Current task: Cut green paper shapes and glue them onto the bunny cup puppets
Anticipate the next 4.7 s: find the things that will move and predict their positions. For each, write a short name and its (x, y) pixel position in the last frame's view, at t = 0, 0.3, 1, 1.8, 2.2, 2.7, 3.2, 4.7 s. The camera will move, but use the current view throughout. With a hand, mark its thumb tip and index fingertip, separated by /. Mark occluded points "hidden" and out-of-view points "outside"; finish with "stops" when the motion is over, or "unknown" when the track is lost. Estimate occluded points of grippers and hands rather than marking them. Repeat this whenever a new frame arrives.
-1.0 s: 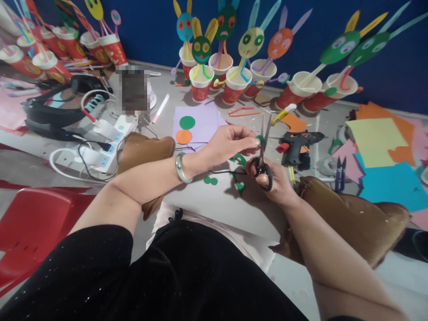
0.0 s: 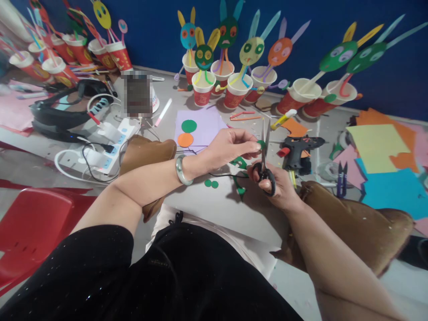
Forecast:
left hand: (276, 145)/(252, 147) (277, 145)/(252, 147) (280, 149)/(253, 150) (269, 152)/(251, 151) (272, 147)/(253, 151) (271, 152)/(250, 152) (256, 150)/(248, 153) (254, 151)/(245, 152)
right hand: (258, 183)/(258, 182) (260, 185)/(258, 183) (259, 185)/(259, 184) (260, 189)/(262, 187) stops

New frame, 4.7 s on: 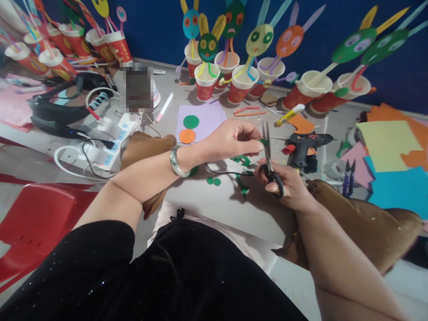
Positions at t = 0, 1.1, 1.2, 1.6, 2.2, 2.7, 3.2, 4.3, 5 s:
left hand: (260, 148)/(249, 149) (265, 150)/(254, 151) (265, 151)/(253, 151) (266, 151)/(252, 151) (289, 146)/(253, 152) (269, 153)/(252, 152) (265, 150)/(252, 152) (262, 149)/(251, 153) (285, 143)/(257, 149)

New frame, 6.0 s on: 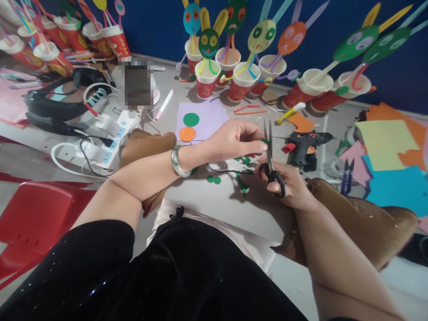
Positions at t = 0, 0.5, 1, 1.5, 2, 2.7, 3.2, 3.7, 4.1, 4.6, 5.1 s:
left hand: (268, 149)/(255, 150) (265, 148)/(253, 148) (267, 145)/(252, 150) (264, 149)/(250, 149) (272, 129)/(252, 145) (281, 150)/(254, 149) (265, 146)/(251, 148) (271, 139)/(257, 146) (267, 147)/(252, 148) (263, 149)/(250, 148) (260, 149)/(251, 149)

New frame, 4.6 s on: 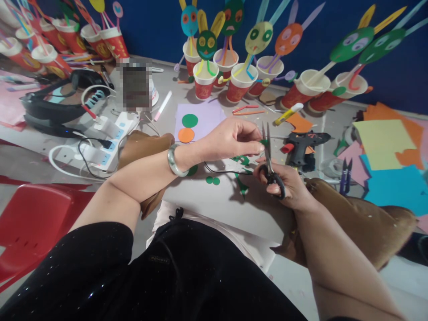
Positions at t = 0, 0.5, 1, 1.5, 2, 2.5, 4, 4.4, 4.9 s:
left hand: (261, 150)/(248, 149) (258, 150)/(249, 150) (273, 143)/(252, 148) (265, 150)/(249, 150) (261, 151)/(249, 150) stops

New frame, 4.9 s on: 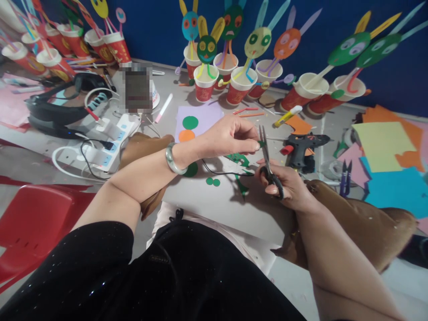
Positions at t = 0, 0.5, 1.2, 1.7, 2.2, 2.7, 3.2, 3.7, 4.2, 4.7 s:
black-handled scissors: (267, 165) (268, 164) (297, 150) (301, 147) (301, 149) (301, 150) (302, 150) (300, 149) (308, 143) (283, 153)
small green paper circle: (261, 144) (260, 143) (255, 148) hidden hidden hidden (227, 188) stops
pointed green paper scrap: (242, 190) (242, 190) (242, 190) (242, 190) (242, 190) (242, 190) (242, 190) (245, 186) (258, 171) (263, 158)
left hand: (259, 150)/(247, 149) (255, 145)/(248, 149) (252, 150)/(247, 153) (228, 185)/(221, 185) (224, 186)/(221, 185) (226, 182)/(222, 187) (230, 172)/(232, 180) (241, 173)/(238, 179) (247, 167)/(246, 171) (250, 158)/(251, 162)
right hand: (267, 193)/(268, 187) (266, 191)/(270, 186) (277, 159)/(274, 168) (280, 151)/(276, 166) (283, 154)/(274, 164) (286, 154)/(273, 163) (286, 153)/(274, 163) (284, 153)/(274, 163) (289, 152)/(279, 163) (260, 155)/(268, 159)

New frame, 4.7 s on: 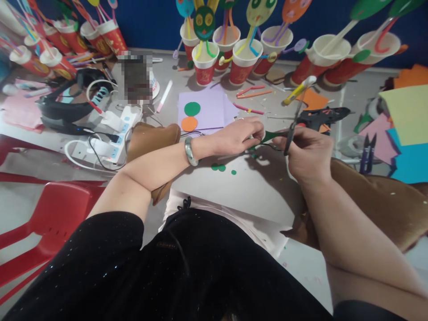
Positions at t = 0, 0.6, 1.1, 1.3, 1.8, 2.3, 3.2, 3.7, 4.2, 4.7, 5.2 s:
black-handled scissors: (292, 130) (296, 126) (285, 138) (276, 142) stops
pointed green paper scrap: (270, 136) (272, 140) (270, 122) (270, 121) (271, 125) (273, 124) (271, 118) stops
left hand: (256, 139)/(258, 145) (271, 143)/(272, 142) (270, 119)/(265, 120) (269, 118)/(263, 119) (273, 115)/(264, 122) (274, 117)/(266, 123) (270, 117)/(262, 120) (282, 120)/(262, 124) (280, 121)/(259, 124) (268, 120)/(260, 121) (267, 120)/(260, 123)
right hand: (267, 136)/(276, 139) (268, 139)/(283, 144) (272, 156)/(268, 150) (268, 161)/(262, 156) (268, 161)/(265, 160) (269, 158)/(268, 160) (267, 158)/(269, 161) (266, 159)/(267, 161) (267, 160)/(269, 161) stops

